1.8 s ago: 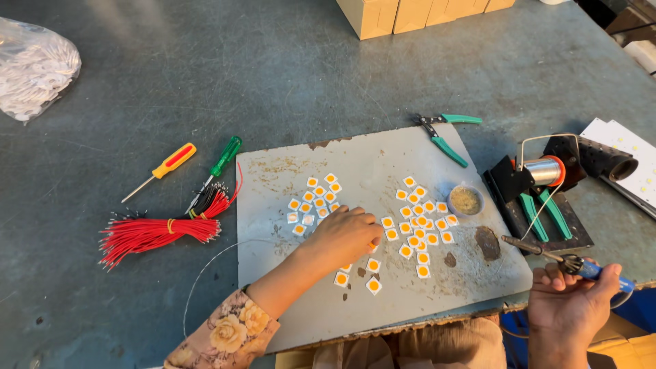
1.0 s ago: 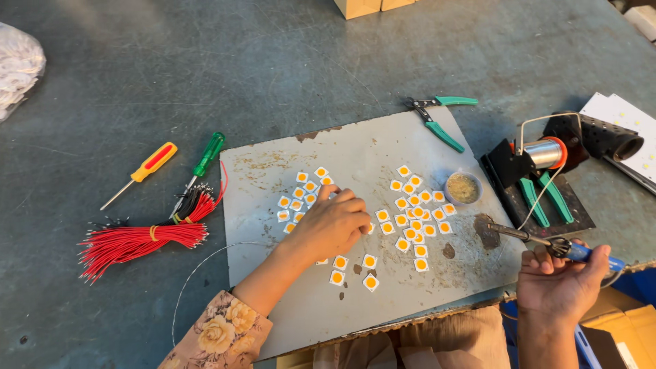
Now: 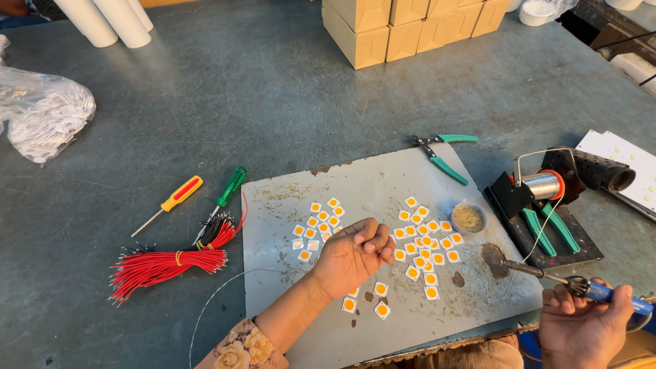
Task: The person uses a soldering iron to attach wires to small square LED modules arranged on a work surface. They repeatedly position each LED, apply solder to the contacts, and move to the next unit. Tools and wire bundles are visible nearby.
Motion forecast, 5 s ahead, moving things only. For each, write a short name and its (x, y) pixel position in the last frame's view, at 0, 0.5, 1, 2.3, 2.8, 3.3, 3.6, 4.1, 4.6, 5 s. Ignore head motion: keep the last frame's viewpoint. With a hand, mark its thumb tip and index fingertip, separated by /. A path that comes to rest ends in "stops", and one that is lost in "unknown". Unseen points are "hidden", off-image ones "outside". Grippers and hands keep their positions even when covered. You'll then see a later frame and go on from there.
blue soldering iron: (588, 289) (595, 298) (586, 291) (571, 288) (572, 293) (608, 314) (595, 312) (613, 323) (596, 313) (601, 331)
curved length of solder wire: (214, 293) (214, 293) (214, 293) (214, 293) (199, 340) outside (179, 357) (197, 342) (215, 326) (213, 326)
left hand: (366, 244)/(354, 243) (365, 225)/(383, 228) (374, 288)/(368, 279) (290, 278)/(288, 267) (247, 294)/(238, 275) (270, 288)/(265, 273) (259, 275)/(257, 268) (297, 297)/(294, 289) (274, 233)/(277, 232) (281, 288)/(288, 285)
right hand: (622, 296)/(590, 297) (633, 307)/(598, 307) (625, 295)/(590, 298) (603, 297)/(567, 309) (599, 297)/(569, 305) (651, 320)/(608, 327) (636, 314)/(597, 319) outside/(615, 336) (632, 320)/(595, 335) (648, 338)/(608, 342)

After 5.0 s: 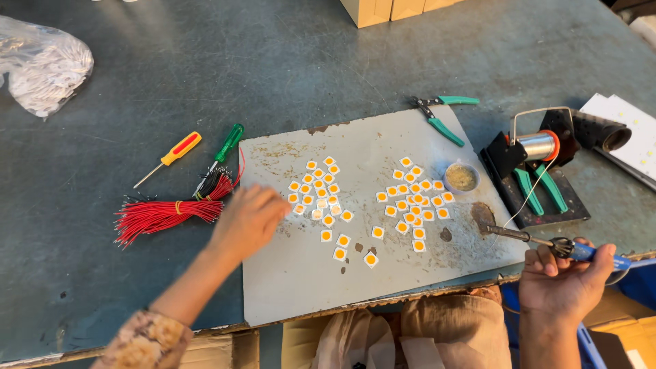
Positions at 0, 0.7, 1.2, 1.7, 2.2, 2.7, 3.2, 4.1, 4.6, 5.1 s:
blue soldering iron: (571, 249) (557, 241) (568, 248) (567, 233) (523, 225) (495, 210) (493, 207) (490, 209) (477, 211) (502, 213)
curved length of solder wire: (228, 238) (224, 230) (221, 223) (232, 216) (289, 208) (291, 200) (298, 196) stops
left hand: (285, 210)/(291, 207) (279, 250)/(284, 255) (311, 226)/(305, 217) (313, 214)/(308, 211) (383, 238)/(378, 235) (383, 232)/(381, 227) (389, 223)/(384, 219) stops
right hand: (610, 251)/(575, 257) (578, 241)/(563, 252) (606, 253)/(572, 257) (605, 233)/(571, 240) (569, 214)/(537, 221) (519, 204)/(510, 206) (517, 202)/(511, 199) (514, 205)/(509, 201) (481, 209)/(490, 199) (530, 209)/(524, 205)

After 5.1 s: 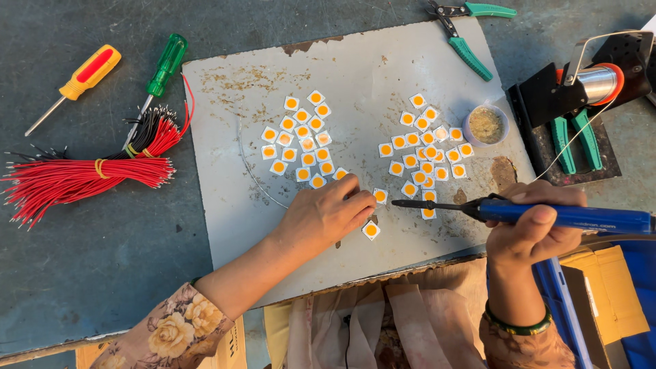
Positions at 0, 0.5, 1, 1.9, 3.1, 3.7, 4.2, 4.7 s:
blue soldering iron: (504, 211) (492, 212) (506, 228) (506, 217) (503, 215) (507, 212) (497, 217) (510, 236)
right hand: (544, 219)/(530, 200) (520, 218)/(514, 200) (544, 236)/(533, 211) (546, 227)/(525, 207) (542, 225)/(525, 204) (551, 216)/(529, 201) (529, 229)/(518, 206) (549, 255)/(549, 224)

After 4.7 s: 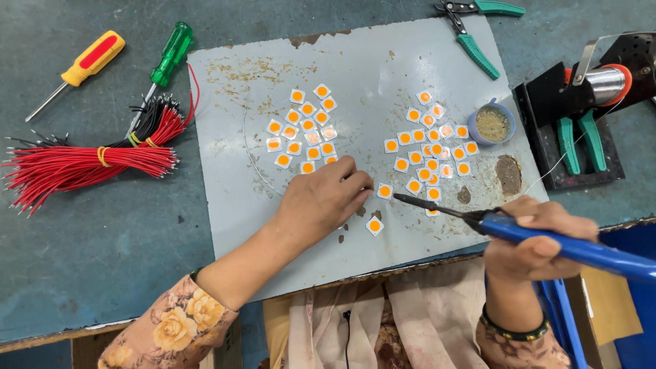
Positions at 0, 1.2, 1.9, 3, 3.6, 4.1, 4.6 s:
blue soldering iron: (508, 229) (561, 232) (511, 226) (537, 257) (524, 265) (514, 277) (583, 268)
curved length of solder wire: (252, 162) (262, 212) (258, 201) (274, 214) (271, 215) (271, 215) (265, 219)
left hand: (368, 195)/(364, 188) (376, 239)/(377, 231) (376, 235)/(373, 226) (378, 258)/(374, 248) (376, 260)/(373, 249) stops
right hand: (546, 246)/(547, 219) (624, 239)/(576, 226) (558, 229)/(527, 212) (597, 265)/(557, 249) (571, 279)/(539, 250) (543, 294)/(533, 256) outside/(612, 262)

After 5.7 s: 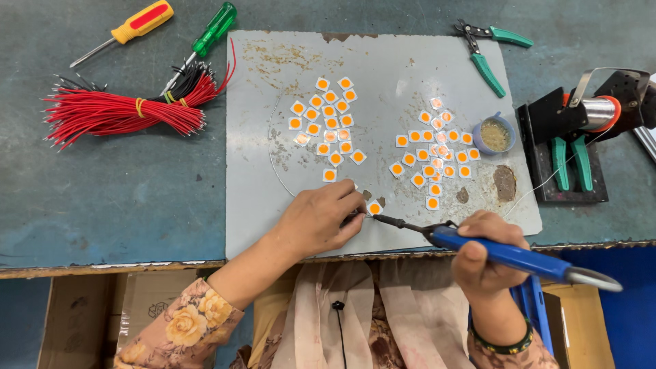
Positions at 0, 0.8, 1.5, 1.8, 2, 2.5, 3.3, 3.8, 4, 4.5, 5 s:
blue soldering iron: (467, 244) (526, 234) (547, 210) (563, 219) (557, 216) (524, 196) (518, 188) (514, 187) (513, 187) (517, 190) (525, 202)
curved length of solder wire: (273, 166) (269, 166) (296, 172) (280, 168) (270, 166) (246, 161) (243, 13) (272, 3) (297, 11) (277, 53) (253, 103)
square white and yellow LED module: (374, 208) (374, 208) (384, 201) (408, 199) stops
square white and yellow LED module: (345, 83) (345, 83) (345, 83) (345, 83) (345, 83) (345, 83) (345, 83) (359, 98) (376, 109) (377, 119) (377, 119)
left hand: (359, 218)/(357, 209) (357, 214)/(356, 208) (383, 215)/(392, 203) (376, 188)/(378, 182) (341, 180)/(343, 170) (359, 204)/(354, 198) (309, 55)/(317, 46) (338, 89)/(354, 78) (342, 112)/(364, 103) (365, 89)/(375, 68) (306, 121)/(292, 121)
right hand: (470, 253)/(483, 229) (579, 243)/(550, 227) (608, 219)/(564, 208) (619, 233)/(579, 224) (614, 226)/(572, 219) (573, 200)/(539, 195) (567, 192)/(528, 191) (565, 190)/(528, 191) (565, 189)/(527, 190) (568, 192)/(534, 189) (575, 205)/(540, 198)

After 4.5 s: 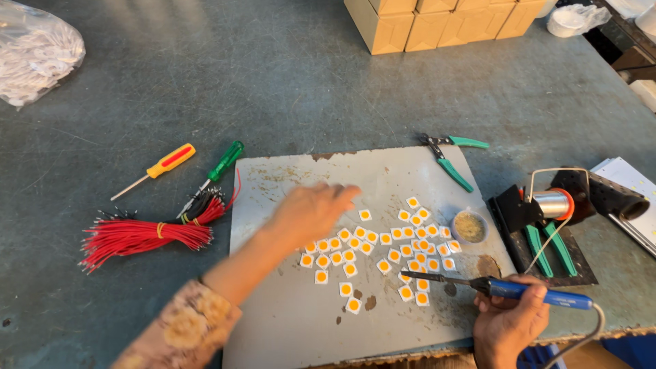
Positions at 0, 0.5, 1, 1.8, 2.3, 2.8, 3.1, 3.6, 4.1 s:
blue soldering iron: (499, 288) (510, 301) (509, 310) (507, 313) (504, 308) stops
curved length of solder wire: (270, 185) (249, 228) (222, 281) (248, 304) (258, 299) (255, 294) (263, 306) (250, 295) (236, 284)
square white and yellow LED module: (354, 305) (354, 305) (354, 305) (361, 325) (369, 327) (373, 337) stops
left hand: (343, 207)/(350, 190) (293, 241)/(281, 240) (328, 286)/(324, 270) (359, 345)/(357, 332) (367, 342)/(366, 331) (355, 310)/(350, 293) (366, 322)/(361, 309) (353, 299)/(345, 276) (332, 304)/(331, 282)
right hand: (545, 290)/(516, 286) (555, 303)/(523, 296) (554, 314)/(526, 307) (554, 314)/(524, 307) (548, 307)/(520, 301) (549, 309)/(521, 304) (551, 308)/(523, 303) (551, 310)/(520, 306) (550, 307)/(516, 303)

